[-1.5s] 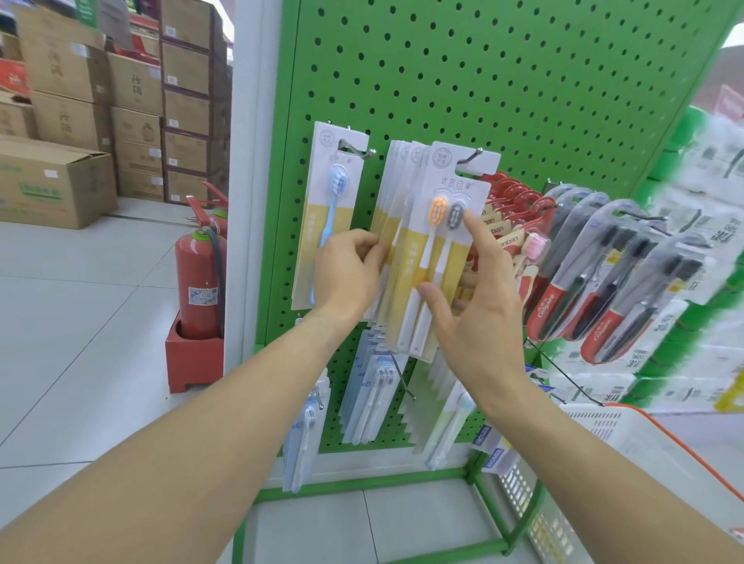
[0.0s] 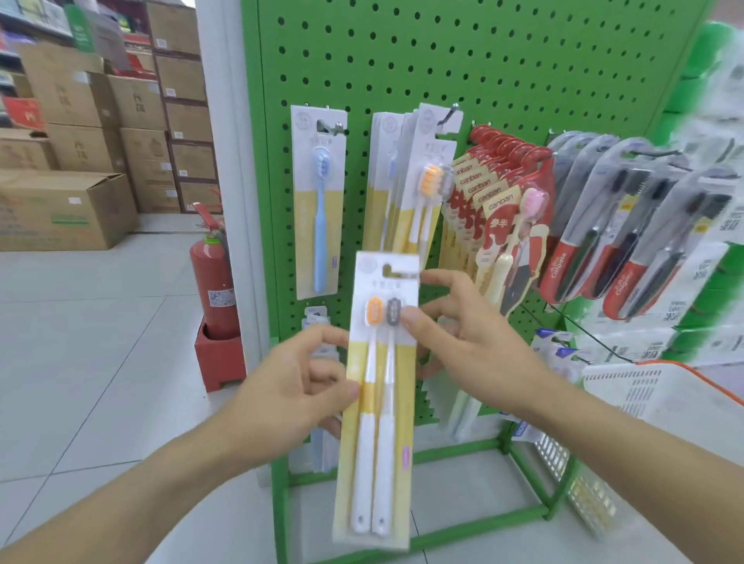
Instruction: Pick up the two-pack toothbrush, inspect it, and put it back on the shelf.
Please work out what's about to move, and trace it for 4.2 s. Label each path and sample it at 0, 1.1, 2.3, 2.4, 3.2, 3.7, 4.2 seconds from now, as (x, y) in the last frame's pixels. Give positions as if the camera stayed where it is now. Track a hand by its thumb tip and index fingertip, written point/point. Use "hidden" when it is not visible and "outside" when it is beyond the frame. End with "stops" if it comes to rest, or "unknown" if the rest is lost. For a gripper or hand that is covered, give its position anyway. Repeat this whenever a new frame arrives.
orange and gray toothbrush two-pack: (379, 398) (503, 538) (487, 503) (488, 500) (495, 489) (492, 483) (494, 472)
left hand: (358, 384)/(359, 363) (477, 436)/(478, 421) (470, 469)/(483, 452) (471, 469)/(485, 447) (483, 402)/(478, 403) (476, 402)/(469, 400) (492, 417)/(479, 414)
right hand: (404, 309)/(415, 281) (496, 436)/(490, 416) (501, 424)/(489, 384) (504, 428)/(488, 382) (479, 445)/(481, 392) (483, 458)/(466, 447) (505, 500)/(474, 458)

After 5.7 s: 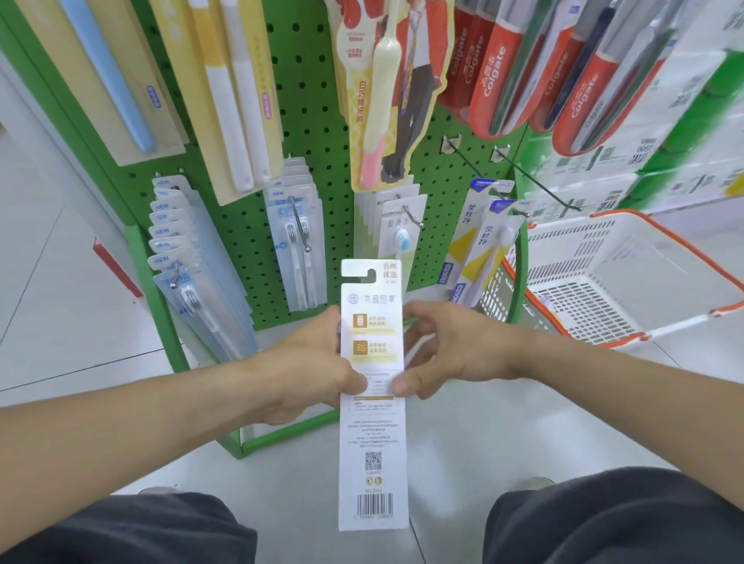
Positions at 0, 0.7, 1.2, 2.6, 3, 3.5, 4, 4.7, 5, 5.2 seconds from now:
orange and gray toothbrush two-pack: (373, 393) (388, 398) (379, 371) (329, 274) outside outside outside outside outside outside
left hand: (361, 388)/(381, 327) (380, 393)/(389, 329) (361, 303)/(378, 312) (332, 238)/(342, 222) outside outside outside outside outside (134, 5)/outside
right hand: (397, 392)/(385, 338) (382, 339)/(388, 296) (383, 422)/(358, 377) (350, 305)/(355, 282) outside outside outside outside outside outside

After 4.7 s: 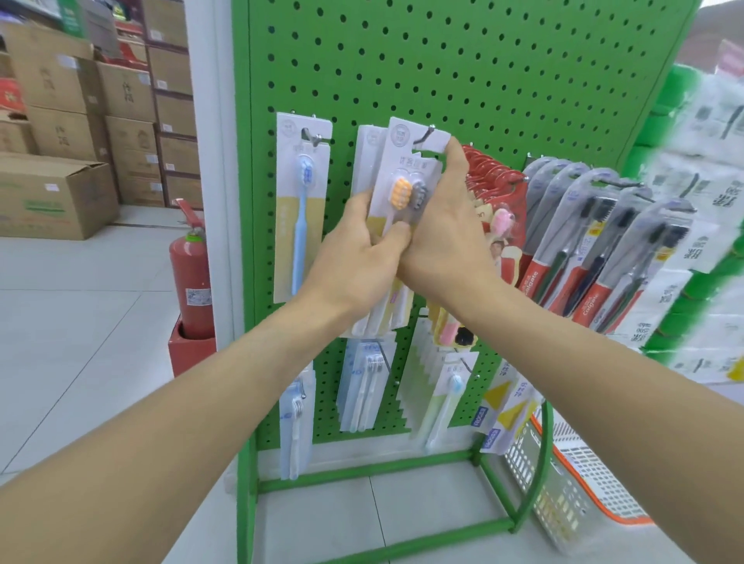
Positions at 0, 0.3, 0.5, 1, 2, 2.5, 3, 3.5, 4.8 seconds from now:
orange and gray toothbrush two-pack: (395, 233) (407, 231) (404, 234) (412, 235) (414, 236) (397, 249) stops
blue and purple toothbrush two-pack: hidden hidden hidden hidden hidden (316, 259) (404, 363) (432, 498) (433, 514)
left hand: (401, 220)/(388, 190) (336, 201)/(347, 193) (339, 236)/(339, 200) (353, 226)/(367, 218) (347, 222)/(355, 225) (306, 274)/(294, 286) (374, 377)/(369, 376) (427, 398)/(430, 386) (430, 479)/(449, 423)
right hand: (372, 227)/(449, 139) (377, 229)/(450, 145) (376, 227)/(451, 151) (383, 232)/(453, 151) (389, 236)/(446, 163) (413, 226)/(450, 181) (446, 286)/(446, 264) (453, 407)/(455, 404) (463, 448)/(449, 403)

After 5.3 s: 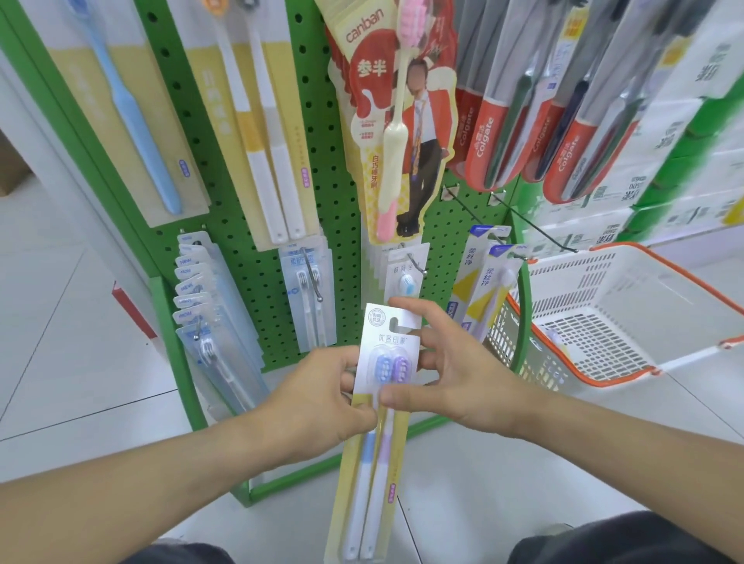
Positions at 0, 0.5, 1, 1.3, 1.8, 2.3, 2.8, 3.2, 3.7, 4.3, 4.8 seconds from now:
blue and purple toothbrush two-pack: (378, 433) (381, 436) (389, 415) (388, 426) (392, 426) (392, 416) (390, 401) (392, 410) (369, 466) (367, 481) (374, 424)
left hand: (366, 411)/(401, 378) (411, 382)/(402, 365) (394, 420)/(400, 388) (401, 436)/(409, 412) (393, 446)/(410, 418) (385, 490)/(401, 475) (385, 522)/(412, 459) (397, 548)/(425, 461) (393, 458)/(406, 457) (389, 400)/(391, 469) (377, 417)/(392, 400)
right hand: (379, 396)/(385, 308) (389, 377)/(395, 302) (401, 383)/(416, 284) (395, 390)/(410, 291) (385, 417)/(385, 385) (396, 371)/(388, 373) (404, 470)/(379, 426) (421, 495)/(384, 453) (381, 459)/(401, 425) (407, 329)/(415, 356) (383, 425)/(393, 351)

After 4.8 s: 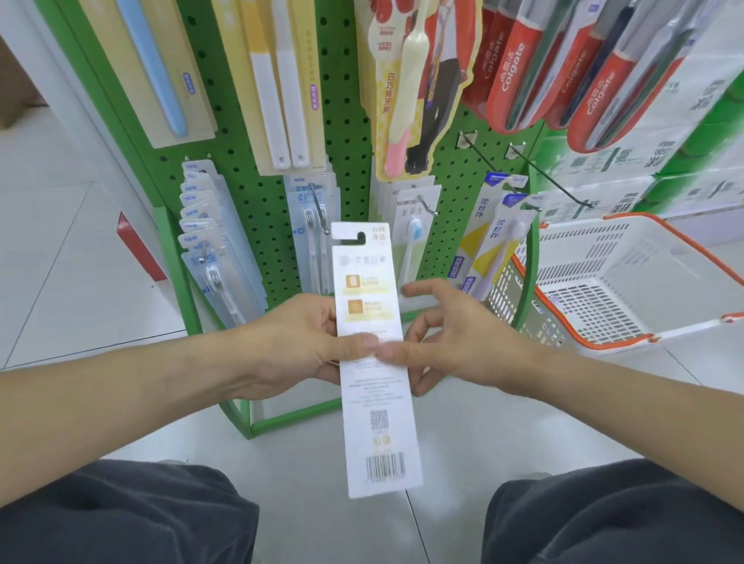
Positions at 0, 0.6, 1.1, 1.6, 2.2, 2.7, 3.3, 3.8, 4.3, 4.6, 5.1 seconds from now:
blue and purple toothbrush two-pack: (374, 358) (348, 354) (376, 340) (387, 307) (320, 100) (282, 19) (287, 37) (308, 1) outside outside outside
left hand: (378, 349)/(393, 337) (366, 288)/(370, 332) (357, 256)/(365, 279) (430, 245)/(397, 259) outside outside outside outside outside outside outside
right hand: (383, 358)/(397, 293) (354, 397)/(347, 394) (397, 481)/(380, 438) (409, 407)/(402, 369) (326, 228)/(369, 194) (244, 128)/(328, 152) outside/(291, 2) outside outside outside outside

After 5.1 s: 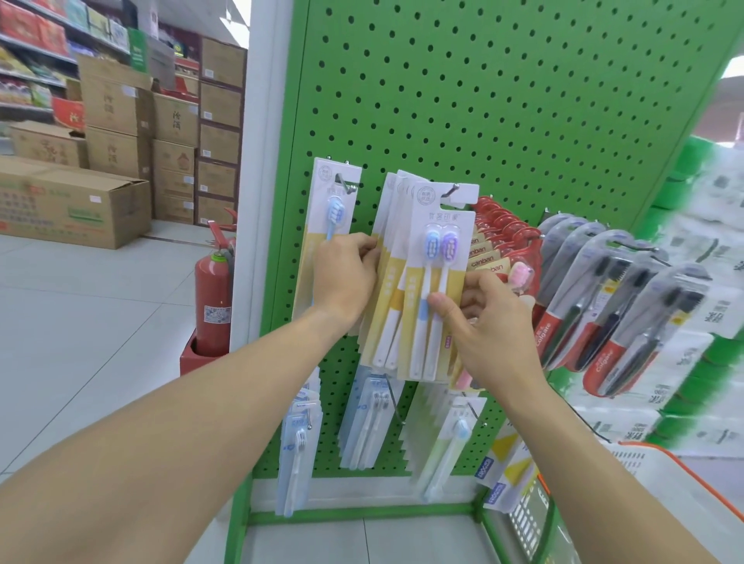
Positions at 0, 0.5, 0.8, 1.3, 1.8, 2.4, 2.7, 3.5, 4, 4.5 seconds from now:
blue and purple toothbrush two-pack: (434, 285) (436, 289) (432, 289) (400, 296) stops
blue and purple toothbrush two-pack: hidden (375, 261) (353, 293) (418, 519) outside outside outside outside outside (402, 549)
left hand: (374, 244)/(378, 237) (364, 262)/(365, 259) (339, 292)/(339, 295) (404, 486)/(408, 472) (428, 496)/(421, 501) (405, 508)/(411, 499) (399, 535)/(408, 496) (403, 551)/(408, 543) (417, 530)/(419, 523) (407, 496)/(406, 488)
right hand: (433, 291)/(445, 284) (438, 291)/(452, 294) (435, 292)/(453, 321) (459, 377)/(449, 378) (441, 483)/(436, 490) (443, 521)/(431, 501) (440, 529)/(429, 499) (433, 543)/(423, 507) (423, 551)/(407, 545) outside

